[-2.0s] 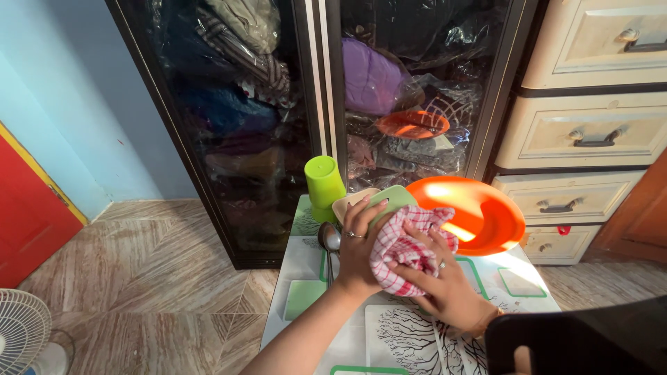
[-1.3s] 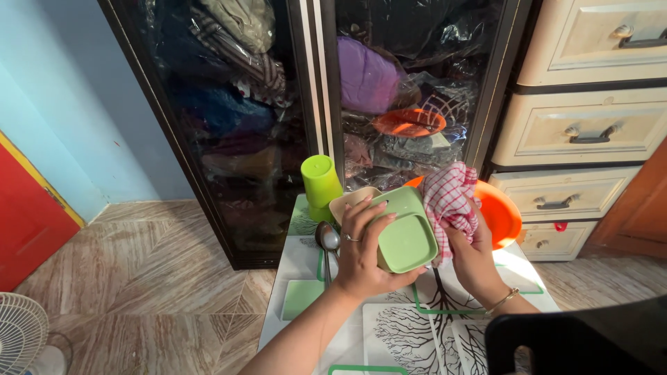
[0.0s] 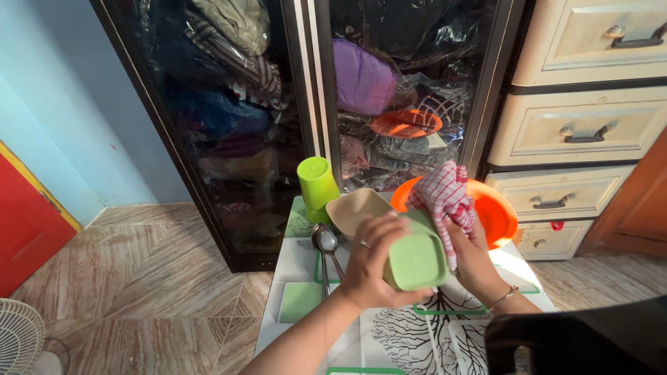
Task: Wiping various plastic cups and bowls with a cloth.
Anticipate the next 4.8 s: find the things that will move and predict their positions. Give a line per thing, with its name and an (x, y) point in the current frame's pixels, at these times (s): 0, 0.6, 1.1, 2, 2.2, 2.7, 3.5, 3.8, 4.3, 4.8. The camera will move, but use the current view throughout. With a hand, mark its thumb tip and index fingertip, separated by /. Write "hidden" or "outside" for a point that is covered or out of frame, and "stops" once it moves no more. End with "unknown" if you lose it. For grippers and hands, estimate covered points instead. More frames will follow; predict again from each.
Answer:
light green square bowl: (415, 250) (401, 240) (388, 231) (396, 239) (413, 253) (416, 259) (417, 260) (376, 223) (400, 240) (412, 250)
red and white checkered cloth: (443, 203) (447, 214) (435, 214) (441, 218) (450, 206) (447, 207) (448, 209) (425, 222) (440, 215) (442, 214)
left hand: (429, 290)/(407, 232) (417, 264)/(378, 201) (405, 254)/(373, 197) (414, 264)/(374, 208) (433, 294)/(406, 228) (432, 293)/(401, 230) (433, 300)/(410, 237) (408, 253)/(364, 202) (427, 280)/(394, 223) (429, 284)/(394, 223)
right hand: (445, 221)/(441, 197) (447, 215)/(429, 209) (435, 231)/(434, 202) (432, 236)/(429, 209) (445, 222)/(444, 195) (445, 220)/(442, 197) (449, 219)/(441, 197) (421, 244)/(430, 207) (437, 227)/(432, 200) (448, 216)/(424, 208)

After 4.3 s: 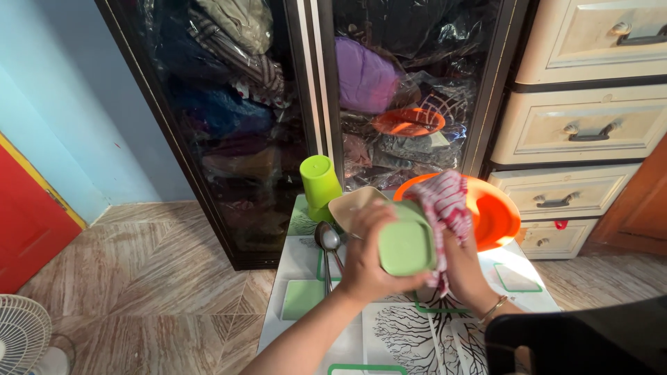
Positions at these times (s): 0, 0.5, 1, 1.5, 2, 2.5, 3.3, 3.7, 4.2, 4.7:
light green square bowl: (405, 239) (415, 249) (400, 235) (389, 228) (393, 226) (410, 205) (366, 207) stops
red and white checkered cloth: (445, 214) (447, 212) (431, 291) (444, 272) (427, 242) (450, 223) (441, 224) (466, 207) (492, 197) (502, 191)
orange plastic plate: (464, 213) (464, 213) (464, 213) (464, 213) (464, 213) (464, 213) (464, 213) (464, 213) (448, 213) (452, 209)
left hand: (432, 279)/(399, 222) (434, 283)/(399, 222) (397, 250)/(366, 201) (389, 242)/(368, 197) (351, 210)/(381, 203) (425, 269)/(429, 240) (376, 224)/(369, 211) (391, 236)/(391, 216) (421, 245)/(429, 238) (439, 237)/(449, 231)
right hand: (442, 226)/(438, 199) (453, 215)/(429, 207) (426, 252)/(405, 253) (445, 238)/(414, 240) (419, 243)/(434, 208) (442, 224)/(459, 206) (440, 226)/(461, 199) (468, 221)/(468, 192) (491, 214)/(492, 182) (498, 209)/(501, 178)

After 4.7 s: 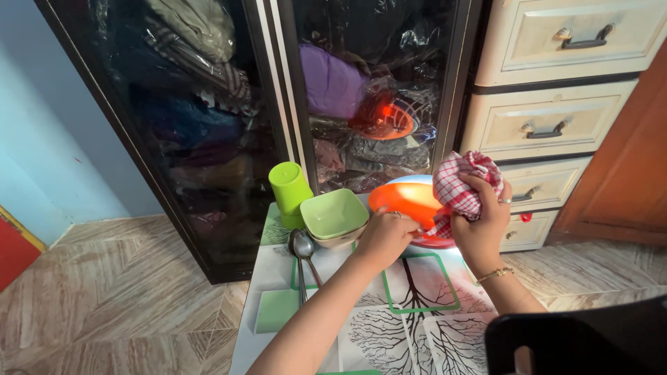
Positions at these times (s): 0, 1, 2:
red and white checkered cloth: (465, 190) (443, 189) (389, 241)
orange plastic plate: (419, 209) (383, 197) (417, 246)
left hand: (410, 237)/(420, 231) (355, 231)/(331, 190) (378, 273)/(389, 234)
right hand: (463, 207)/(463, 177) (439, 199)/(457, 175) (401, 259)/(392, 215)

